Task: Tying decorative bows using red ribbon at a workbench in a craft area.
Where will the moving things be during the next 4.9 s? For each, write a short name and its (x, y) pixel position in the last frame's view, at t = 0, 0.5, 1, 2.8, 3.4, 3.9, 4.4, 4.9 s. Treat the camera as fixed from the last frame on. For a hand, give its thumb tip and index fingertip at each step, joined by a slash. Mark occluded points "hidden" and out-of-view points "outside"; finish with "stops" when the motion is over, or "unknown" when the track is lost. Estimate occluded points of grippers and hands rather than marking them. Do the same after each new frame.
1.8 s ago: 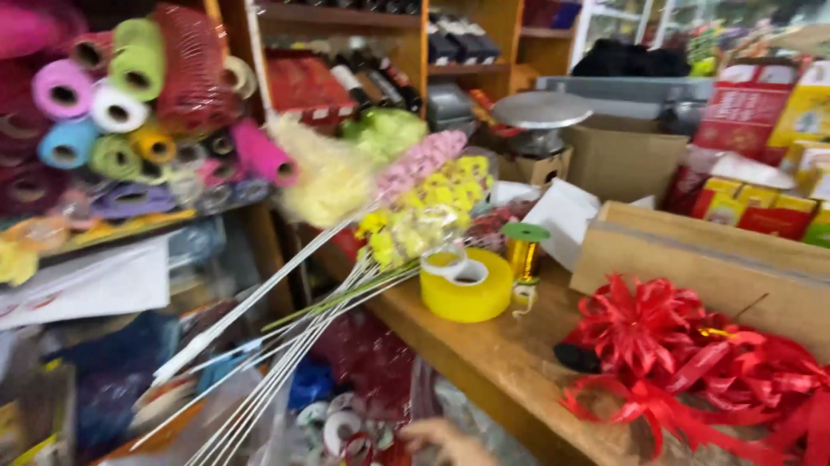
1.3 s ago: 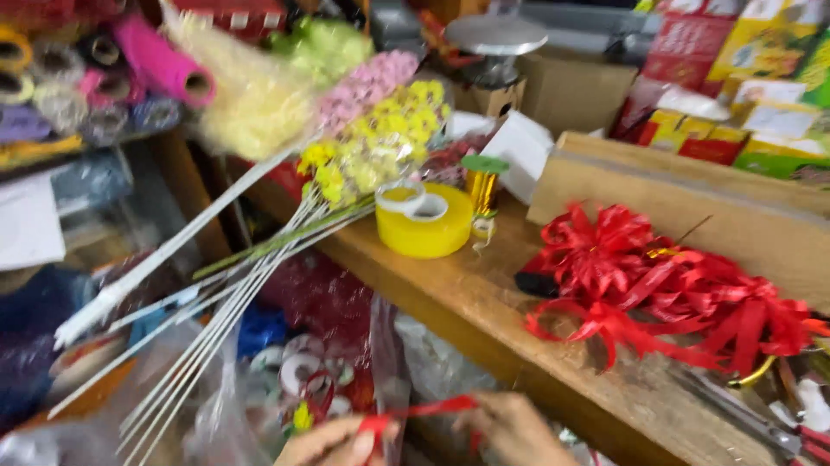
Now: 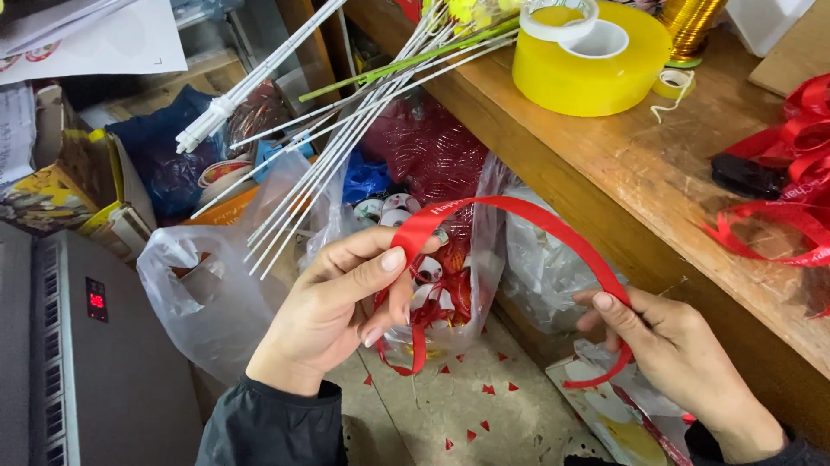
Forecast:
red printed satin ribbon: (506, 203) (520, 208) (519, 197) (554, 230) (559, 228) (566, 241) (541, 292) (533, 314)
right hand: (602, 300)/(575, 304) (598, 311)/(590, 338) (616, 311)/(606, 338) (640, 290)/(638, 299) (587, 305)/(583, 306) (569, 297)/(567, 302) (555, 304)/(544, 306) (542, 310)/(536, 312)

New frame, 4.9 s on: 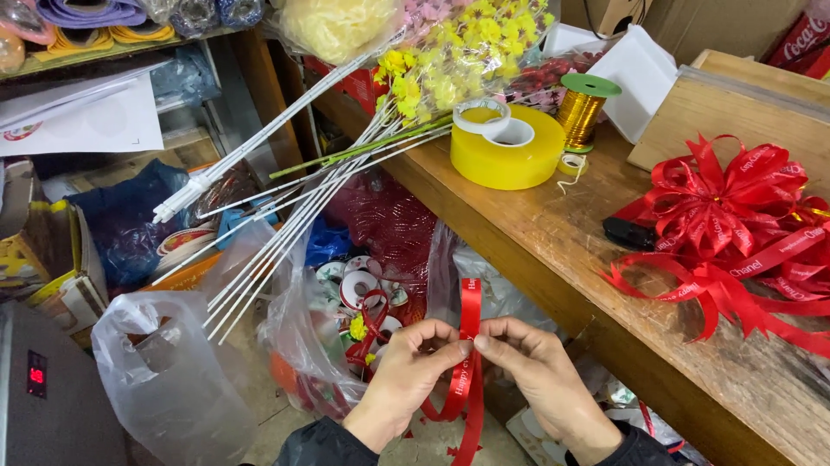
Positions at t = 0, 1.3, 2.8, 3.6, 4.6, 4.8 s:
red printed satin ribbon: (471, 343) (476, 345) (426, 305) (460, 333) (479, 353) (472, 344)
left hand: (470, 345)/(465, 347) (472, 356)/(472, 346) (425, 316)/(432, 303) (448, 341)/(459, 323) (472, 362)/(486, 332) (463, 352)/(477, 320)
right hand: (477, 339)/(473, 342) (481, 346)/(482, 330) (540, 360)/(523, 344) (468, 334)/(470, 340) (479, 353)/(466, 347) (480, 349)/(474, 342)

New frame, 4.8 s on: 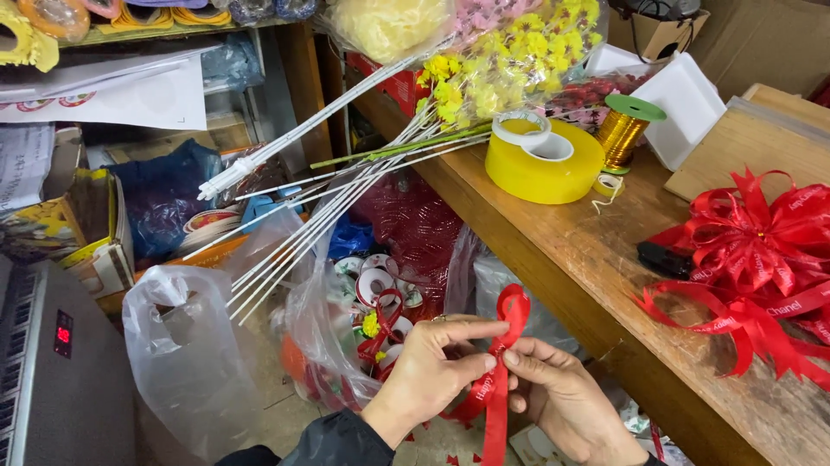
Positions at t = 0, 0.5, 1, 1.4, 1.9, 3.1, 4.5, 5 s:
red printed satin ribbon: (501, 352) (497, 352) (500, 357) (508, 356) (580, 321) (516, 365) (511, 364) (505, 369)
left hand: (493, 359)/(510, 328) (488, 359)/(510, 327) (496, 365)/(518, 335) (499, 370)/(513, 318) (449, 361)/(501, 409) (470, 335)/(459, 327) (492, 369)/(500, 334) (496, 380)/(506, 341)
right hand: (506, 359)/(500, 351) (501, 356)/(509, 359) (501, 361)/(495, 360) (512, 357)/(509, 353) (584, 321)/(578, 317) (515, 362)/(506, 356) (507, 362)/(500, 356) (507, 367)/(497, 360)

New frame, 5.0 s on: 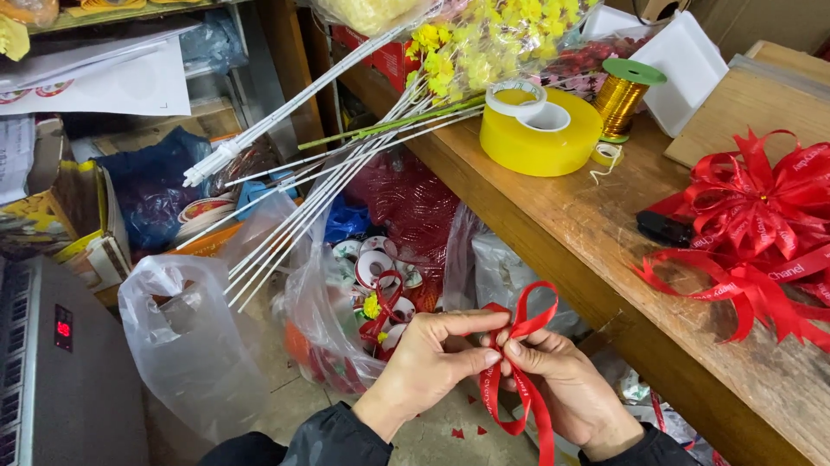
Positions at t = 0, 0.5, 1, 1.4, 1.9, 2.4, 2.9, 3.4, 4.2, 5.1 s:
red printed satin ribbon: (507, 347) (507, 345) (528, 410) (592, 386) (554, 359) (523, 351) (515, 352) (516, 352) (593, 310) (541, 340)
left hand: (497, 358)/(507, 319) (496, 354)/(507, 315) (496, 335)/(499, 329) (463, 354)/(469, 358) (498, 353)/(512, 323) (505, 361)/(513, 312) (503, 363)/(516, 314) (502, 361)/(524, 314) (468, 320)/(516, 325) (447, 299)/(440, 313)
right hand: (508, 345)/(499, 339) (504, 343)/(498, 338) (522, 403)/(509, 412) (580, 378)/(580, 391) (548, 364)/(546, 362) (516, 351)/(512, 353) (512, 353)/(499, 343) (509, 352)/(509, 345) (591, 305)/(589, 302) (538, 336)/(543, 325)

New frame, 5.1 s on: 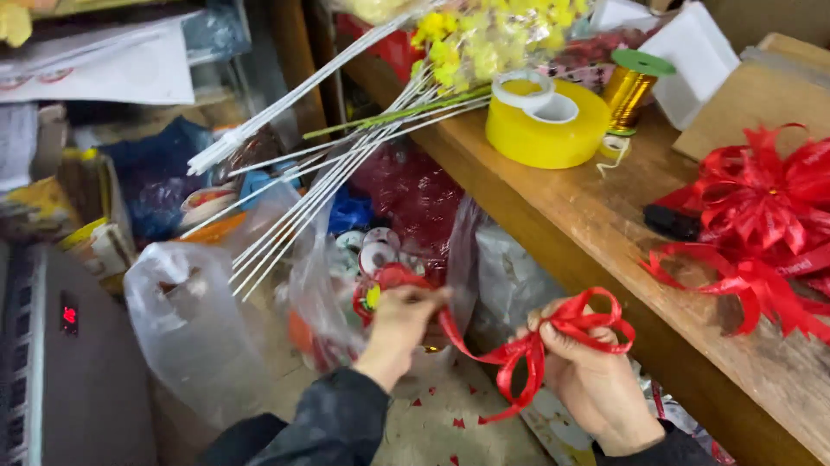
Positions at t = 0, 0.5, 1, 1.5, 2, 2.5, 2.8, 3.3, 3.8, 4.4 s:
red printed satin ribbon: (545, 333) (531, 340) (523, 346) (523, 347) (520, 347) (521, 380) (525, 404) (580, 363) (539, 347) (531, 346)
left hand: (451, 291)/(444, 305) (474, 314)/(463, 308) (500, 347)/(507, 317) (509, 351)/(515, 319) (509, 353)/(515, 321) (491, 319)/(493, 307) (509, 350)/(471, 383) (485, 335)/(501, 321) (502, 356)/(518, 316) (510, 364)/(522, 315)
right hand: (542, 329)/(547, 318) (523, 338)/(523, 333) (519, 348)/(515, 340) (519, 347)/(512, 337) (517, 346)/(509, 336) (528, 373)/(510, 368) (541, 389)/(515, 389) (572, 362)/(571, 349) (527, 344)/(523, 337) (521, 344)/(507, 335)

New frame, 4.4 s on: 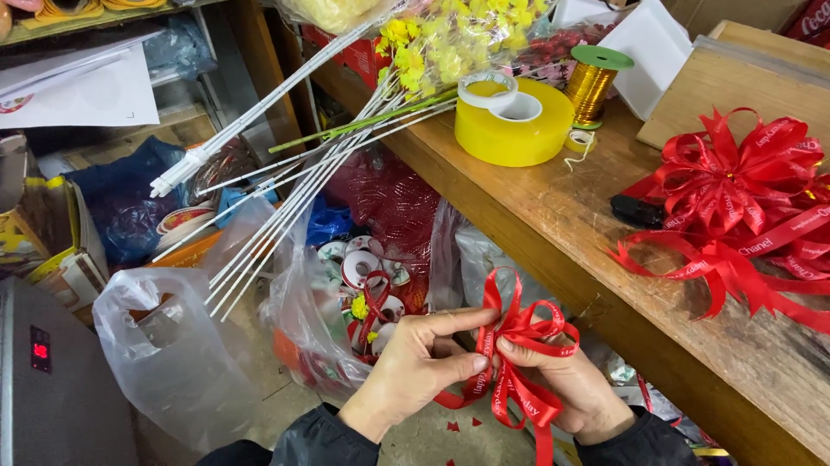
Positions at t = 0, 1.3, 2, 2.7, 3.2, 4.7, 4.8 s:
red printed satin ribbon: (506, 344) (499, 343) (547, 318) (541, 339) (517, 351) (500, 351) (503, 353)
left hand: (485, 364)/(494, 314) (487, 341)/(485, 321) (462, 325)/(501, 382) (410, 278)/(430, 263) (462, 331)/(454, 321) (482, 366)/(497, 316) (486, 368)/(504, 318)
right hand: (497, 342)/(484, 335) (493, 345)/(496, 329) (541, 304)/(541, 297) (538, 340)/(541, 325) (507, 348)/(508, 332) (492, 346)/(482, 320) (496, 352)/(485, 329)

